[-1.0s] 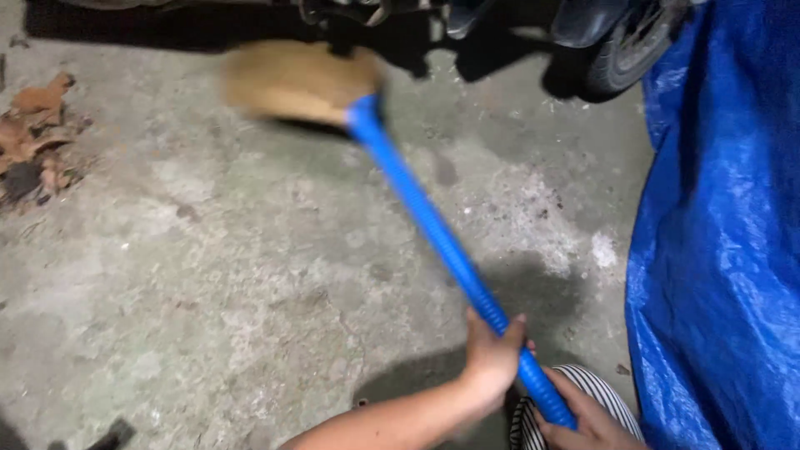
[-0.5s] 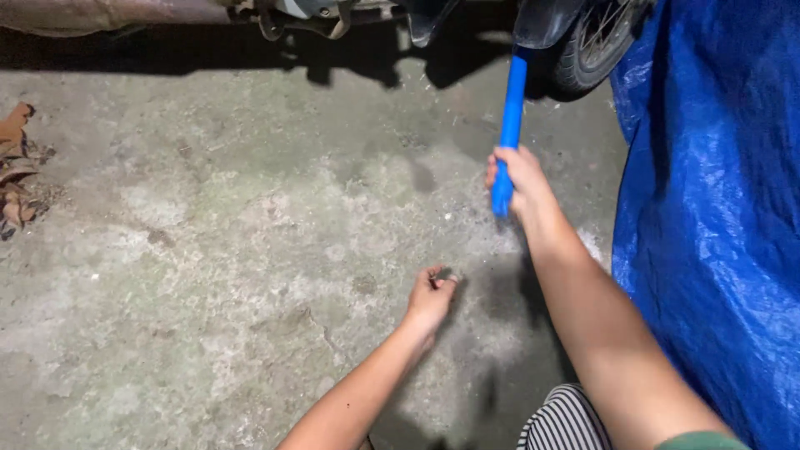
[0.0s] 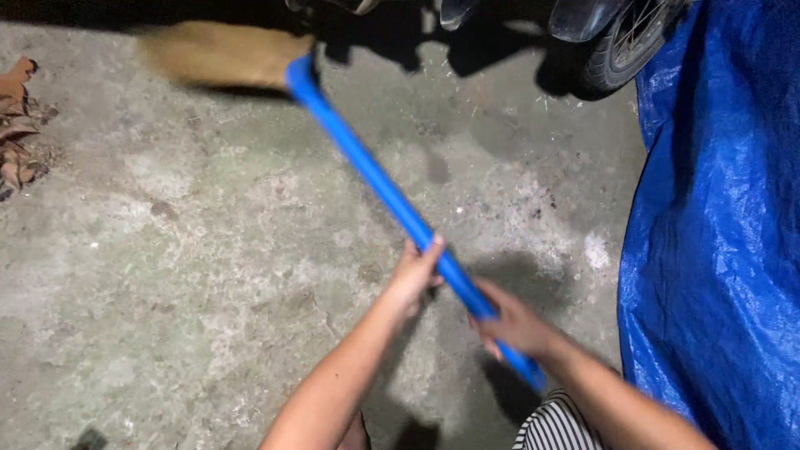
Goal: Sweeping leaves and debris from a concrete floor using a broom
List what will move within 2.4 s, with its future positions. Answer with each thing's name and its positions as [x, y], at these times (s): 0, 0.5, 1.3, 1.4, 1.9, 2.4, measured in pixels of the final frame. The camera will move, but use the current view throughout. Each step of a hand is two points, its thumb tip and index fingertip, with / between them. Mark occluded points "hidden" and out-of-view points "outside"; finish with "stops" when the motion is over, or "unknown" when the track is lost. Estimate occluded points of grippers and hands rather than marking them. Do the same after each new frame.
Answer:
straw broom with blue handle: [344, 138] [512, 84] [298, 237] [311, 231] [599, 225] [601, 251]
left hand: [442, 236]/[433, 239] [454, 258]/[444, 253] [369, 252]/[367, 260] [404, 256]/[395, 264] [585, 271]/[559, 259] [641, 374]/[616, 349]
right hand: [477, 332]/[467, 279] [472, 219]/[486, 203] [543, 379]/[507, 340] [550, 367]/[536, 337] [596, 344]/[604, 335] [609, 439]/[629, 416]

